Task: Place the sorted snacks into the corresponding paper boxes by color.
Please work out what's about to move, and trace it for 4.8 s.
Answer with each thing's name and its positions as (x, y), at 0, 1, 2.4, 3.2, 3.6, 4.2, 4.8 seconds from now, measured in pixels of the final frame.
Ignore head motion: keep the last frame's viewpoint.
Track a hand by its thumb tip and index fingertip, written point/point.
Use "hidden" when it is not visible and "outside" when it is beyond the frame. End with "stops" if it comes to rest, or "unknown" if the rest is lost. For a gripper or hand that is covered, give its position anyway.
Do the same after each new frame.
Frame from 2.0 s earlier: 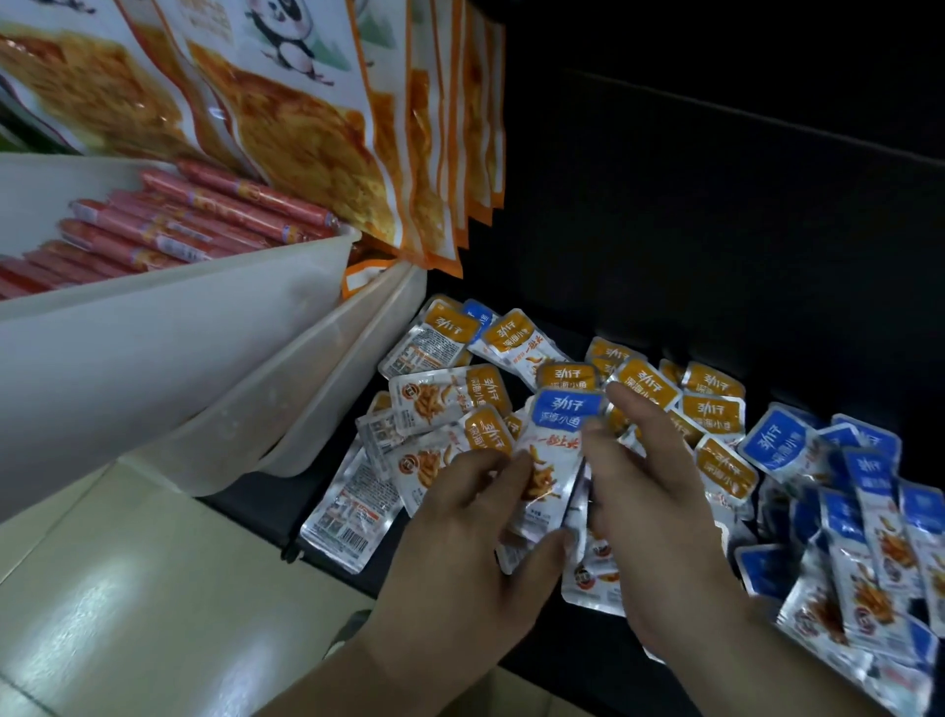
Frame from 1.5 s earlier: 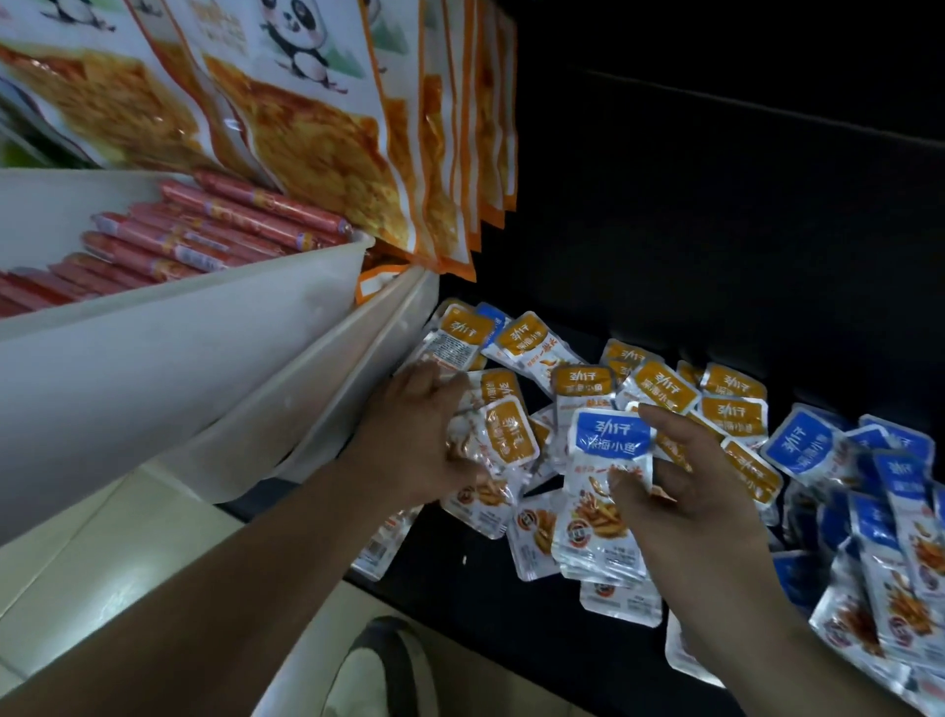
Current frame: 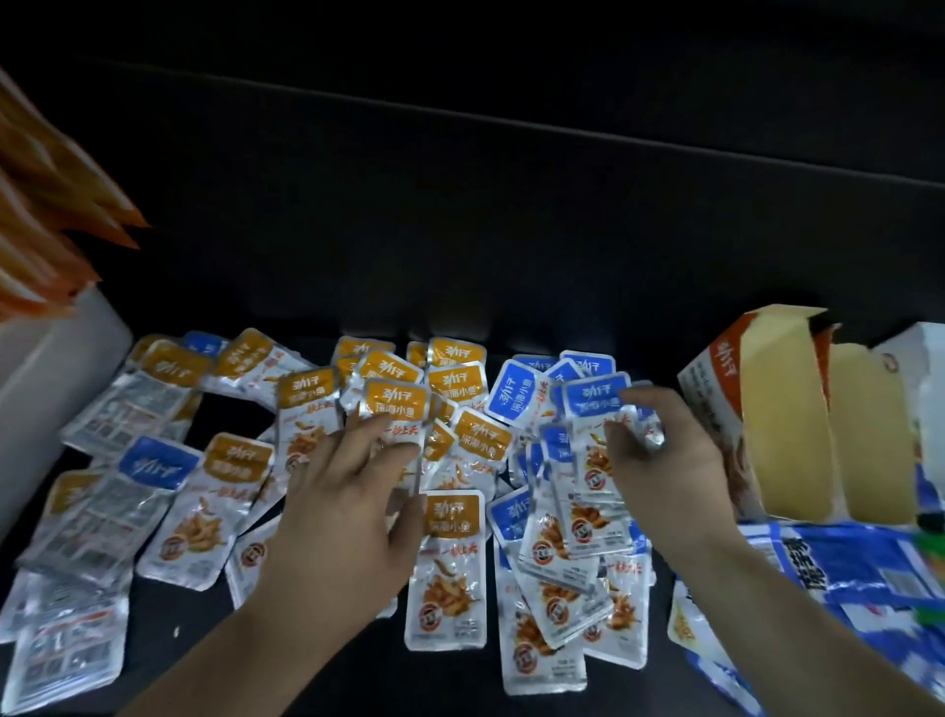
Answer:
small stack of blue-topped snack packets: (595, 466) (534, 485) hidden hidden hidden hidden hidden
blue-topped snack packet: (112, 510) (112, 510) (53, 522) (192, 542) (228, 545) (352, 499) (388, 500)
blue-topped snack packet: hidden hidden outside (64, 574) (69, 545) (213, 567) (371, 497)
orange-topped snack packet: (59, 532) (59, 532) (59, 532) (87, 511) (104, 495) (286, 470) (283, 479)
left hand: (415, 500)/(410, 459) (215, 591)/(200, 522) (48, 574)/(49, 571) (54, 640)/(1, 580) (41, 597)/(44, 572) (192, 541)/(174, 562) (351, 555)/(375, 493)
right hand: (612, 424)/(617, 394) (274, 563)/(270, 528) (170, 562)/(173, 530) (221, 537)/(192, 531) (258, 539)/(233, 535) (370, 493)/(378, 505) (394, 469)/(392, 460)

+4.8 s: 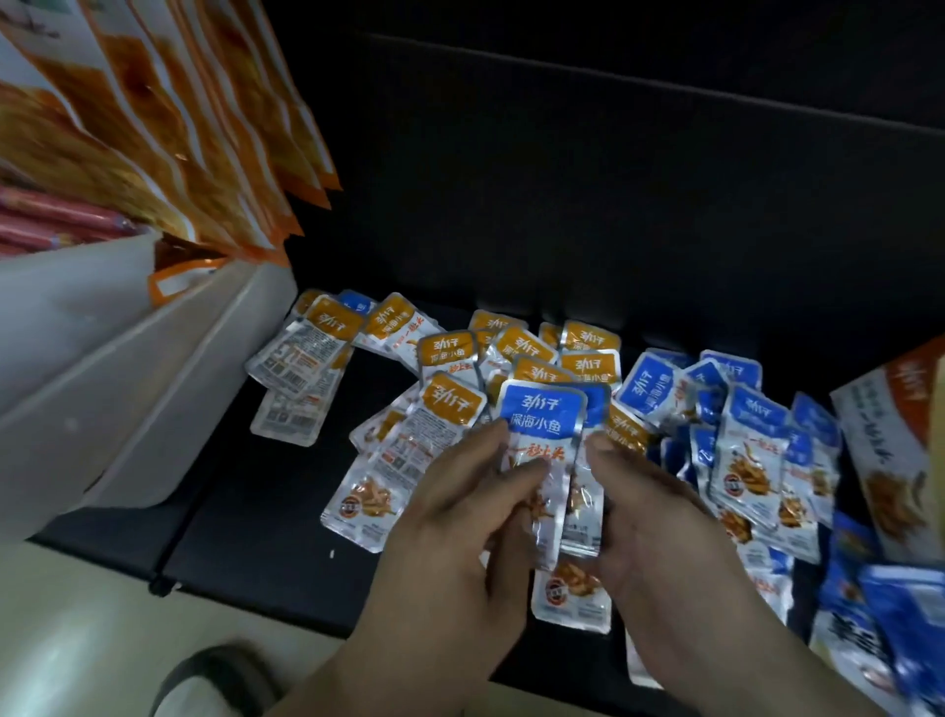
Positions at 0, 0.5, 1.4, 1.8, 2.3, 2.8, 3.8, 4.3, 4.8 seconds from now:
blue-topped snack packet: (583, 470) (792, 436) (749, 445) (749, 445) (749, 445) (749, 445) hidden hidden hidden
blue-topped snack packet: (537, 466) (753, 420) (718, 424) stops
orange-topped snack packet: (428, 436) (428, 436) (424, 440) (416, 433) (427, 428) (433, 443) (456, 428) (428, 423) (408, 407)
orange-topped snack packet: (306, 344) (306, 344) (306, 344) (306, 344) (306, 344) (306, 344) (315, 339) (319, 403) (268, 402)
orange-topped snack packet: (298, 402) (298, 402) (298, 402) (298, 402) (298, 402) (298, 402) (318, 379) (310, 420) (270, 372)
left hand: (517, 517)/(546, 462) (622, 487)/(640, 445) (416, 523)/(371, 464) (398, 528)/(359, 442) (449, 489)/(434, 446) (457, 504)/(434, 490) (316, 412)/(308, 338) (341, 466)/(317, 424) (212, 430)/(247, 432)
right hand: (569, 443)/(554, 433) (791, 418)/(809, 402) (462, 478)/(457, 458) (462, 449)/(456, 419) (478, 454)/(463, 437) (478, 455)/(461, 448) (464, 410)/(462, 386) (416, 424)/(410, 407) (360, 431)/(349, 416)

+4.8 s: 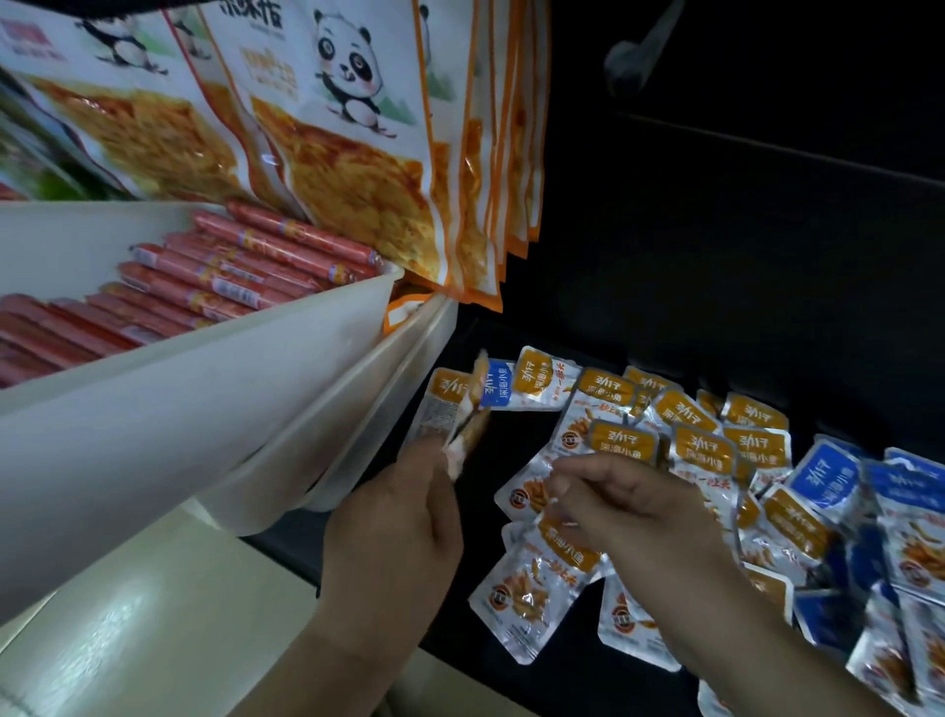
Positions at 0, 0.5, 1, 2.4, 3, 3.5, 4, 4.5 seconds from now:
orange-topped snack packet: (467, 436) (587, 515) (616, 516) (674, 476) (656, 467) hidden hidden hidden
orange-topped snack packet: (470, 407) (515, 461) (591, 481) (589, 522) (589, 522) (589, 522) hidden hidden
orange-topped snack packet: (548, 378) (548, 378) (548, 378) (529, 385) (497, 439) (573, 445) (643, 499) hidden
blue-topped snack packet: (499, 383) (499, 383) (499, 383) hidden (475, 429) (533, 493) (567, 509) (715, 518)
orange-topped snack packet: (437, 412) (437, 412) (437, 412) hidden hidden (510, 476) (542, 474) (571, 472)
left hand: (428, 457)/(448, 462) (516, 490)/(523, 501) (582, 504)/(593, 525) (502, 436)/(511, 390) (497, 479)/(460, 430) (556, 481)/(550, 472) (563, 475)/(563, 478) (727, 542)/(710, 494)
right hand: (558, 481)/(550, 464) (594, 477)/(610, 457) (608, 465)/(626, 450) (689, 487)/(678, 470) (615, 495)/(610, 485) (588, 477)/(596, 390) (658, 468)/(710, 537) (775, 523)/(757, 536)

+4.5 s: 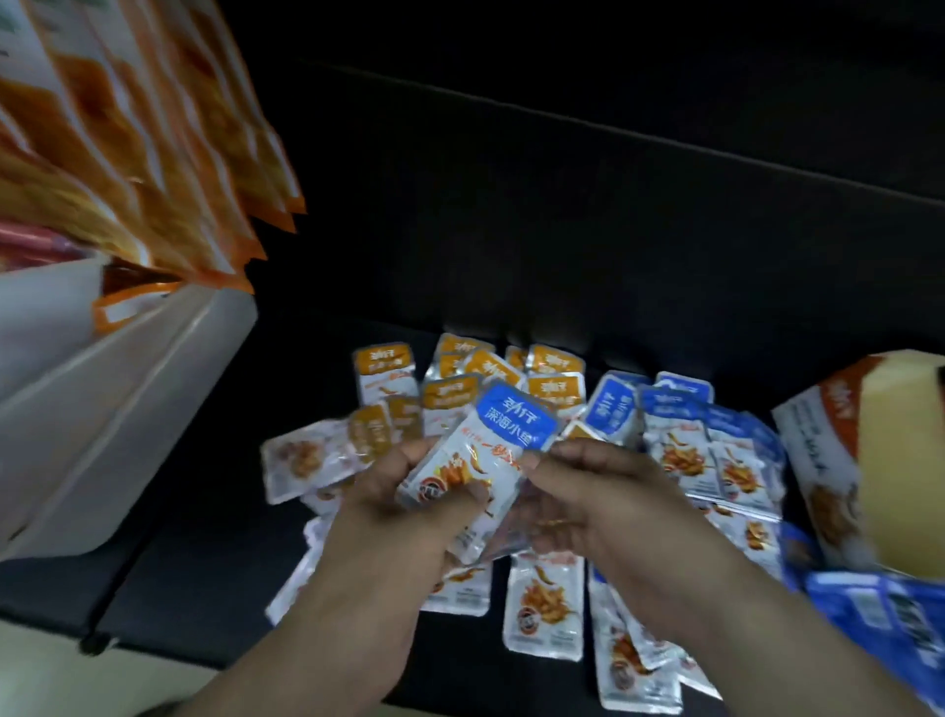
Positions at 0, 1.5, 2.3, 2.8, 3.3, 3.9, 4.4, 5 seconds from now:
pile of orange-topped snack packets: (465, 473) (446, 471) (444, 464) (380, 453) (334, 453) (318, 453) (308, 448) (316, 442)
blue-topped snack packet: (480, 466) (703, 456) stops
left hand: (484, 486)/(471, 444) (373, 532)/(349, 467) (403, 525)/(412, 456) (375, 541)/(356, 444) (374, 564)/(362, 471) (390, 575)/(388, 475) (342, 536)/(344, 456) (430, 532)/(441, 472)
right hand: (516, 460)/(511, 474) (410, 496)/(439, 408) (464, 474)/(506, 420) (368, 469)/(432, 409) (425, 587)/(432, 509) (493, 456)/(491, 420) (425, 476)/(452, 428) (490, 423)/(506, 391)

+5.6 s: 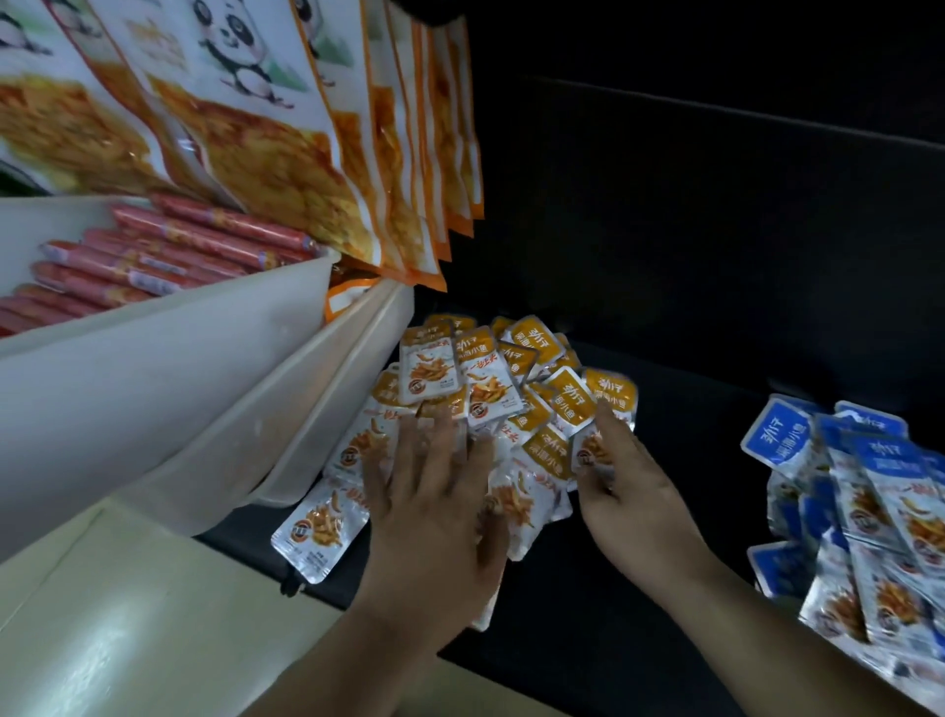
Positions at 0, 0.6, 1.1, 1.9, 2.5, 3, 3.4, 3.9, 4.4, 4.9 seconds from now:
pile of orange-topped snack packets: (465, 436) (460, 437) (460, 431) (452, 432) (445, 430) (440, 435) (434, 425) (428, 417) (430, 435) (426, 440)
left hand: (498, 520)/(483, 438) (457, 529)/(448, 459) (446, 528)/(443, 465) (453, 526)/(432, 467) (465, 556)/(445, 515) (446, 538)/(431, 476) (437, 518)/(438, 461) (457, 475)/(460, 417) (464, 432)/(459, 409) (622, 471)/(618, 424)
right hand: (582, 465)/(599, 389) (571, 468)/(574, 419) (562, 478)/(559, 407) (536, 415)/(550, 400) (512, 479)/(536, 474) (503, 475)/(508, 438) (483, 470)/(481, 422) (515, 418)/(515, 376) (499, 435)/(509, 372) (698, 465)/(684, 446)

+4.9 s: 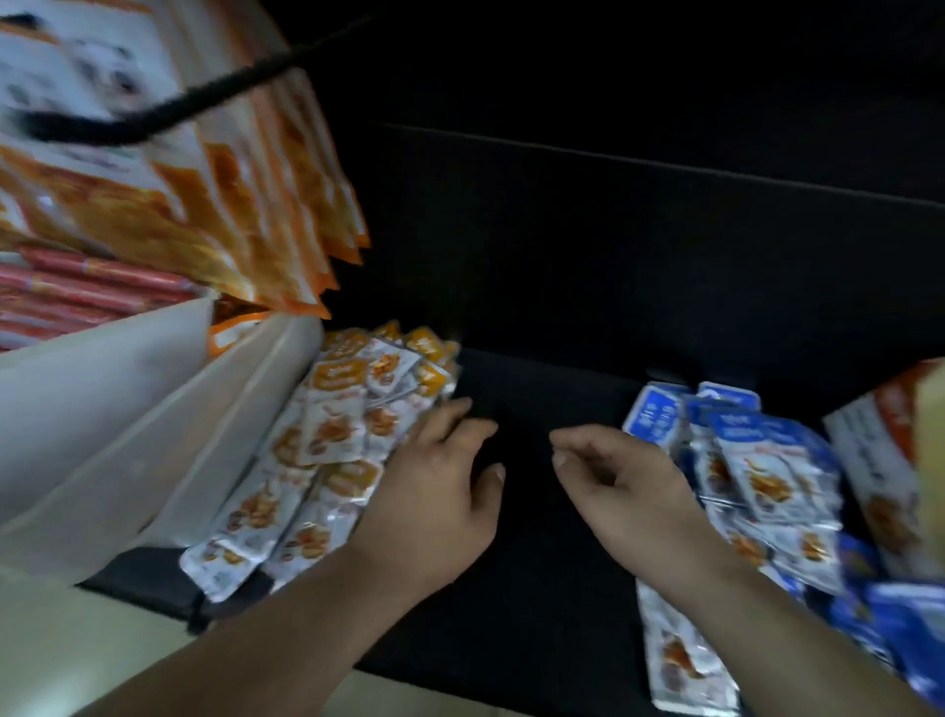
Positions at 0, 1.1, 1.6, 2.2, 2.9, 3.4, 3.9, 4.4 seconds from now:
pile of blue-topped snack packets: (738, 517) (647, 531) (566, 502) (531, 485) (530, 485) (526, 486) (526, 493) (525, 499)
blue-topped snack packet: (760, 466) (695, 464) (590, 434) (528, 422) (507, 417) (510, 403) hidden hidden
left hand: (497, 466)/(495, 424) (676, 623)/(675, 487) (575, 611)/(578, 459) (516, 548)/(502, 451) (478, 550)/(494, 475) (476, 555)/(500, 502) (533, 454)/(547, 400) (528, 464)/(500, 377)
right hand: (555, 452)/(541, 436) (679, 474)/(690, 418) (593, 473)/(596, 411) (597, 457)/(616, 400) (581, 471)/(595, 419) (579, 476)/(578, 452) (554, 420)/(573, 387) (550, 454)/(569, 408)

